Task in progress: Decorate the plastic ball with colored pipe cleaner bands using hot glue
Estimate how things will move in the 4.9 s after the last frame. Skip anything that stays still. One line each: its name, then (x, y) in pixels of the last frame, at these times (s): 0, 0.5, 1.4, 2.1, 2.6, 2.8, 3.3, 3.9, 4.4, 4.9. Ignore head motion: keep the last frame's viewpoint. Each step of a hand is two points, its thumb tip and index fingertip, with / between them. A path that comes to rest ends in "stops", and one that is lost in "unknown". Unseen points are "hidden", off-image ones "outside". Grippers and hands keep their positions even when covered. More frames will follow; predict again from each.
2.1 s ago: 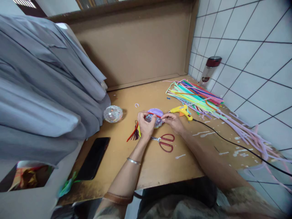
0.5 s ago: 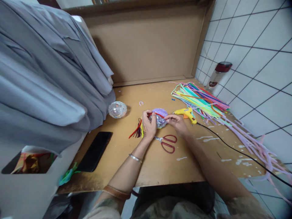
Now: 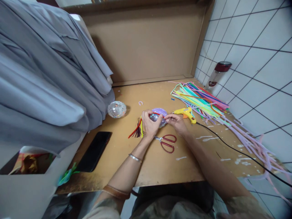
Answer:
right hand: (165, 120)/(165, 119) (165, 121)/(168, 119) (165, 120)/(168, 119) (166, 120)/(168, 118) (170, 114)/(171, 119) (169, 115)/(169, 119) (165, 118)/(168, 120) (166, 117)/(168, 119) (167, 117)/(168, 121) (165, 117)/(168, 120)

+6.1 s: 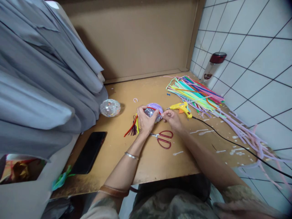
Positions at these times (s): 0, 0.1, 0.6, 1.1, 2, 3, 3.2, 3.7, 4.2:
clear plastic ball with purple bands: (154, 113) (154, 113) (154, 113) (156, 114) (156, 114) (156, 114) (157, 115) (158, 115) (162, 116)
red pipe cleaner: (152, 108) (152, 108) (152, 108) (156, 108) (156, 108) (156, 110) (157, 110) (159, 111) (160, 113)
left hand: (157, 111)/(146, 108) (157, 111)/(146, 108) (155, 110)/(147, 108) (149, 108)/(149, 110) (147, 109)/(146, 111) (146, 108)/(147, 113) (147, 109)/(148, 114) (148, 110)/(149, 114) (154, 111)/(155, 115)
right hand: (160, 114)/(164, 116) (160, 114)/(164, 116) (159, 114)/(164, 116) (162, 114)/(166, 113) (164, 115)/(167, 114) (165, 115)/(167, 114) (165, 115)/(167, 114) (168, 109)/(169, 112) (164, 110)/(164, 105)

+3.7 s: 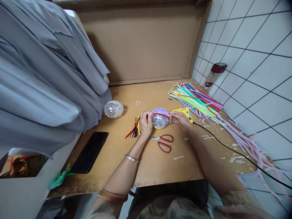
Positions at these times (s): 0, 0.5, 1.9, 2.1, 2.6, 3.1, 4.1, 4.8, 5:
red pipe cleaner: (161, 114) (162, 117) (163, 124) (163, 125) (164, 121) (161, 119) (161, 122) (158, 120) (159, 119)
left hand: (150, 113)/(151, 117) (156, 115)/(157, 119) (154, 113)/(155, 117) (159, 118)/(156, 116) (164, 124)/(159, 113) (161, 119)/(156, 112) (161, 117)/(162, 115) (156, 113)/(157, 112) unknown
right hand: (170, 114)/(170, 116) (166, 114)/(166, 109) (162, 118)/(165, 108) (161, 120)/(164, 109) (161, 119)/(164, 109) (165, 115)/(161, 113) (164, 115)/(161, 112) (160, 123)/(159, 126) (161, 122)/(160, 126)

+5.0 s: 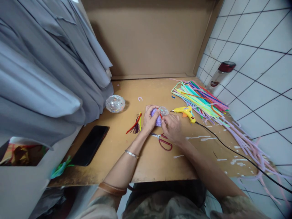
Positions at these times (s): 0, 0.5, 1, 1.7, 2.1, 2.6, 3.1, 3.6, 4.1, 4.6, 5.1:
red pipe cleaner: (161, 117) (161, 116) (162, 116) (161, 116) (162, 117) (162, 117) (161, 117) (160, 113) (158, 109) (159, 111) (160, 111)

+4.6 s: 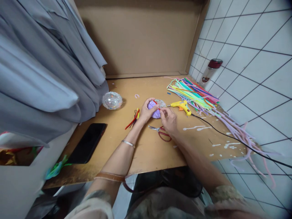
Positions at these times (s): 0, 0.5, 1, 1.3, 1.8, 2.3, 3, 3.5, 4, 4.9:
red pipe cleaner: (157, 105) (158, 105) (158, 105) (157, 104) (151, 101) (150, 101) (151, 102) stops
yellow hot glue gun: (182, 105) (182, 105) (182, 105) (182, 105) (180, 104) (177, 100) (173, 102) stops
left hand: (159, 106)/(155, 100) (158, 105)/(155, 100) (160, 107)/(156, 100) (160, 107)/(154, 100) (154, 103)/(147, 98) (152, 102)/(147, 98) (154, 105)/(149, 98) stops
right hand: (161, 111)/(159, 113) (162, 111)/(161, 113) (162, 112)/(160, 114) (171, 107)/(169, 107) (178, 107)/(184, 104) (175, 105)/(181, 101) (173, 107)/(177, 103) stops

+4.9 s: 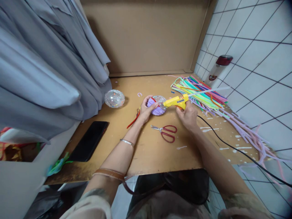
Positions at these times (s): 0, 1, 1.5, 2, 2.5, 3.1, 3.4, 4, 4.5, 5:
clear plastic ball with purple bands: (156, 105) (157, 106) (159, 107) stops
red pipe cleaner: (155, 101) (156, 101) (159, 102) (161, 104) (162, 104) (163, 107) (163, 107) (163, 105) (163, 105) (161, 104)
yellow hot glue gun: (177, 101) (183, 99) (184, 104) (188, 108) stops
left hand: (158, 104)/(153, 97) (159, 104)/(153, 97) (163, 107)/(156, 98) (164, 107)/(158, 99) (165, 108)/(159, 99) (160, 103)/(160, 99) (163, 106)/(160, 99) (166, 110)/(159, 98) (166, 110)/(159, 99) (164, 109)/(158, 99)
right hand: (177, 107)/(181, 103) (179, 104)/(185, 103) (182, 108)/(188, 107) (165, 109)/(171, 104) (165, 111)/(171, 105) (165, 111)/(172, 105) (165, 111)/(172, 105) (165, 111)/(174, 103) (165, 111)/(173, 103) (170, 109)/(172, 104)

